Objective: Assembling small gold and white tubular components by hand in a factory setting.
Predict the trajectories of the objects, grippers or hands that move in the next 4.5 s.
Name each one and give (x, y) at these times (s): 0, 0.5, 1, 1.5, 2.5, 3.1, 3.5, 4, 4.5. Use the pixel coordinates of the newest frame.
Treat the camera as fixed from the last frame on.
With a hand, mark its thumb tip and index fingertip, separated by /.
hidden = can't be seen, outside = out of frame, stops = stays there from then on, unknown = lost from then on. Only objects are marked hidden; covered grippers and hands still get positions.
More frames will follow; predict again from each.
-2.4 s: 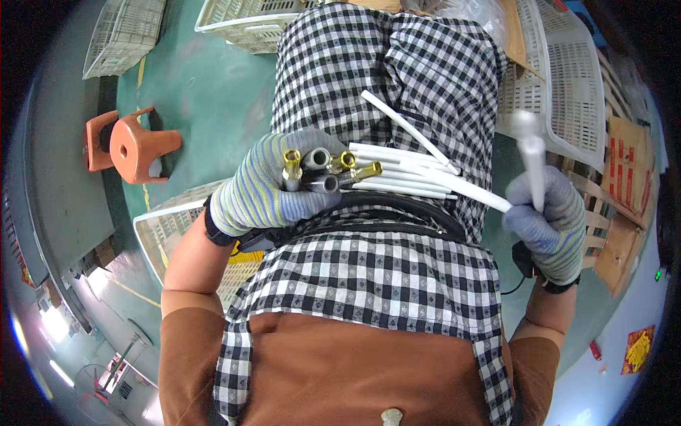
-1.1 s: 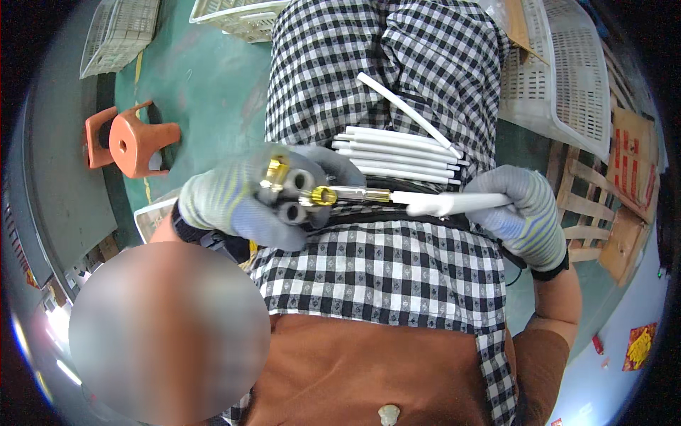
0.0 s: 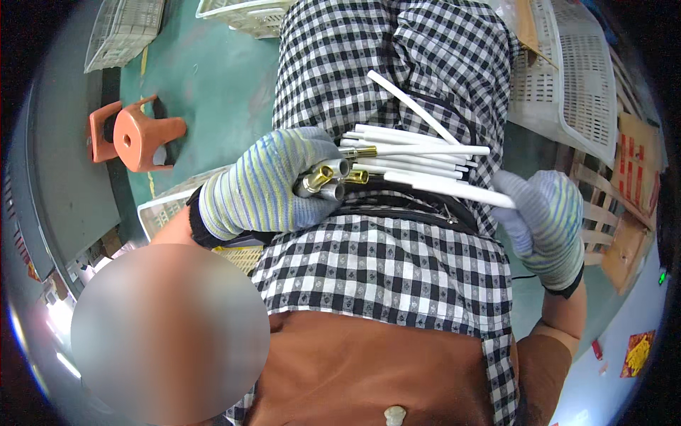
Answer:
bunch of silver and gold metal tubes: (331, 175) (342, 188) (343, 184) (325, 74) (276, 168) (292, 149) (334, 142) (356, 166) (365, 167)
white plastic tube: (431, 150) (430, 149) (428, 132) (427, 53) (428, 60) stops
white plastic tube: (452, 189) (438, 200) (418, 195) (417, 91) (407, 81) stops
white plastic tube: (415, 108) (415, 108) (415, 108) (415, 108) (421, 117) (476, 134) (443, 171) (426, 181) (427, 188)
left hand: (333, 197)/(338, 174) (336, 202)/(352, 163) (331, 189)/(340, 162) (323, 89)/(344, 64) (284, 235)/(325, 124) (318, 187)/(327, 151) (350, 175)/(341, 126) (360, 181)/(352, 138) (344, 165)/(355, 141)
right hand: (492, 208)/(504, 176) (478, 217)/(481, 194) (453, 223)/(454, 218) (441, 95)/(424, 57) (428, 122)/(427, 104) (473, 184)/(456, 133) (479, 190)/(465, 160) (482, 204)/(452, 166) (444, 194)/(429, 191)

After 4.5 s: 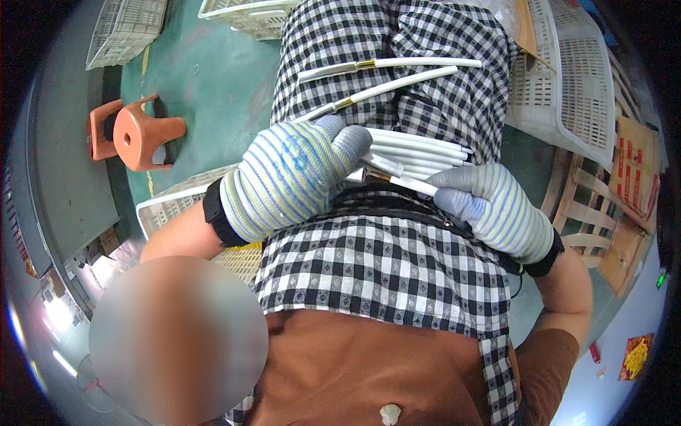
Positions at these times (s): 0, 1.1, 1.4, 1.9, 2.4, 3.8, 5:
bunch of silver and gold metal tubes: (364, 167) (248, 171) (312, 190) (284, 109) (250, 92) hidden (339, 154)
white plastic tube: (426, 189) (424, 67) (430, 63) stops
white plastic tube: hidden hidden hidden hidden hidden (520, 166) (484, 213)
silver and gold metal tube: hidden (358, 117) (352, 113) (348, 161) (246, 90) hidden hidden
left hand: (344, 166)/(355, 142) (293, 198)/(277, 191) (321, 227)/(346, 196) (308, 130)/(317, 107) (268, 121)/(284, 85) (383, 149)/(402, 132) (359, 183)/(370, 143)
right hand: (442, 195)/(427, 192) (441, 53)/(431, 38) (382, 123)/(386, 108) (382, 145)/(372, 124) (412, 170)/(410, 138) (522, 147)/(511, 145) (466, 209)/(463, 179)

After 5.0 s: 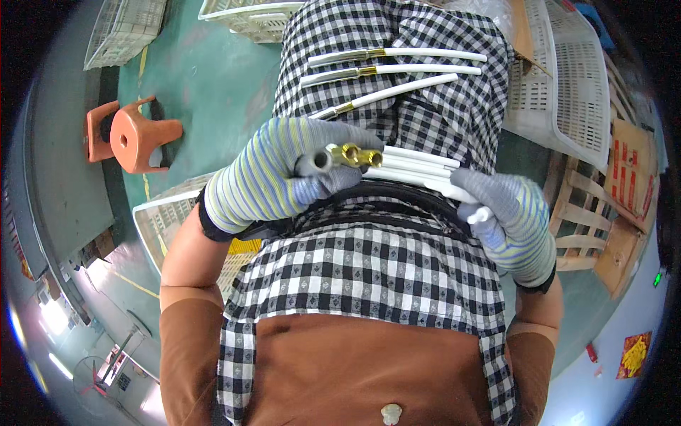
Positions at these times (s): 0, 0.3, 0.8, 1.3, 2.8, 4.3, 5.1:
bunch of silver and gold metal tubes: (340, 158) (351, 181) (358, 178) (345, 150) (358, 109) (337, 163) (343, 158)
white plastic tube: (434, 184) (431, 184) (430, 180) (411, 134) hidden (448, 106) (448, 106)
white plastic tube: (481, 215) (462, 215) (483, 199) (446, 141) (433, 103) (456, 100) (456, 100)
left hand: (360, 186)/(370, 146) (350, 184)/(371, 157) (351, 182)/(372, 157) (331, 151)/(352, 117) (336, 115)/(363, 75) (358, 184)/(345, 149) (325, 167)/(327, 145)
right hand: (464, 212)/(460, 183) (475, 202)/(455, 164) (468, 198)/(452, 164) (432, 151)/(422, 127) (422, 113)/(422, 92) (451, 191)/(434, 158) (470, 183)/(460, 156)

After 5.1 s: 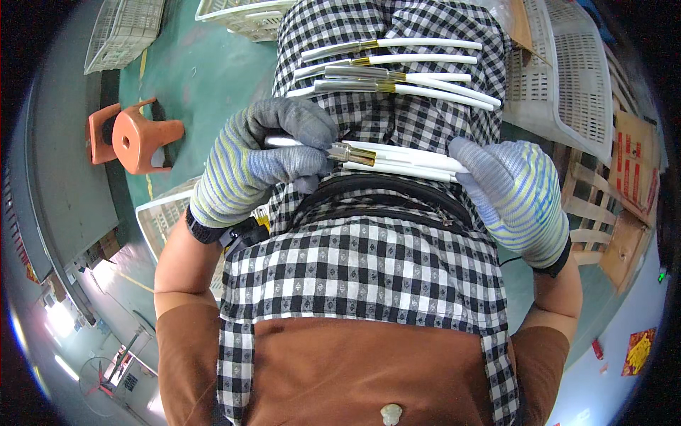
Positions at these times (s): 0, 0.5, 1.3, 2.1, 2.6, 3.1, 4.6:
bunch of silver and gold metal tubes: (338, 152) (344, 188) (359, 196) (366, 205) (368, 190) (369, 169) hidden
white plastic tube: (417, 160) (414, 196) (423, 200) (429, 207) (433, 187) (429, 168) hidden
left hand: (320, 162)/(321, 139) (351, 182)/(351, 152) (351, 209)/(360, 183) (331, 216)/(347, 191) (369, 194)/(363, 199) (354, 184)/(357, 173) (374, 101)/(406, 48)
right hand: (471, 175)/(460, 147) (443, 208)/(432, 180) (439, 204)/(438, 191) (460, 216)/(460, 195) (486, 184)/(478, 154) (464, 181)/(457, 162) (419, 170)/(416, 146)

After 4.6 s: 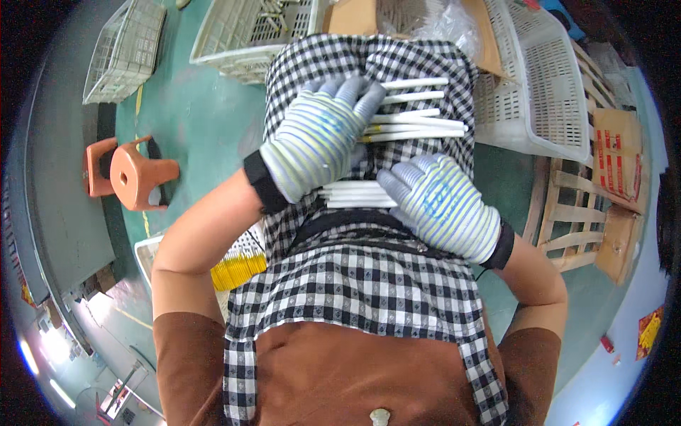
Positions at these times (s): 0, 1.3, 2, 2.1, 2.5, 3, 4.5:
bundle of assembled white and metal tubes: (385, 113) (483, 158) (529, 107) (515, 111) (505, 119) (502, 112) hidden
left hand: (353, 140)/(378, 88) (442, 237)/(450, 186) (312, 103)/(302, 62) (306, 104)/(296, 61) (317, 92)/(309, 52) (321, 94)/(305, 54) (296, 102)/(300, 57)
right hand: (398, 201)/(393, 178) (475, 202)/(438, 175) (517, 105)/(530, 94) (508, 122)/(516, 102) (508, 123)/(510, 129) (526, 108)/(540, 108) (584, 164)/(592, 156)

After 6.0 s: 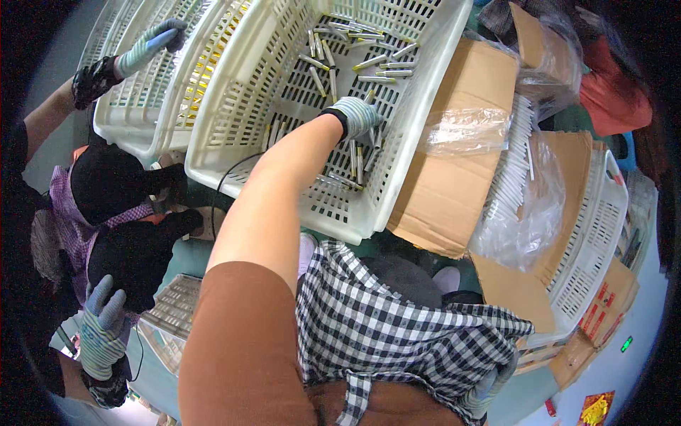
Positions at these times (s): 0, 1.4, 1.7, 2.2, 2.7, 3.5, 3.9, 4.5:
bunch of silver and gold metal tubes: (372, 117) (380, 81) (355, 94) (259, 311) (327, 425) (406, 380) (416, 295) (355, 387)
bunch of white plastic tubes: hidden hidden hidden hidden (489, 183) (567, 177) (522, 346) (427, 302)
left hand: (373, 123)/(371, 119) (386, 74)/(375, 69) (362, 100)/(360, 92) (269, 288)/(242, 216) (359, 421)/(355, 352) (378, 413)/(445, 314) (405, 307)/(458, 260) (357, 403)/(376, 358)
right hand: (492, 371)/(511, 346) (489, 373)/(507, 348) (486, 368)/(495, 343) (525, 214)/(524, 190) (499, 196)/(494, 170) (554, 178)/(555, 165) (491, 356)/(515, 330) (429, 315)/(435, 290)

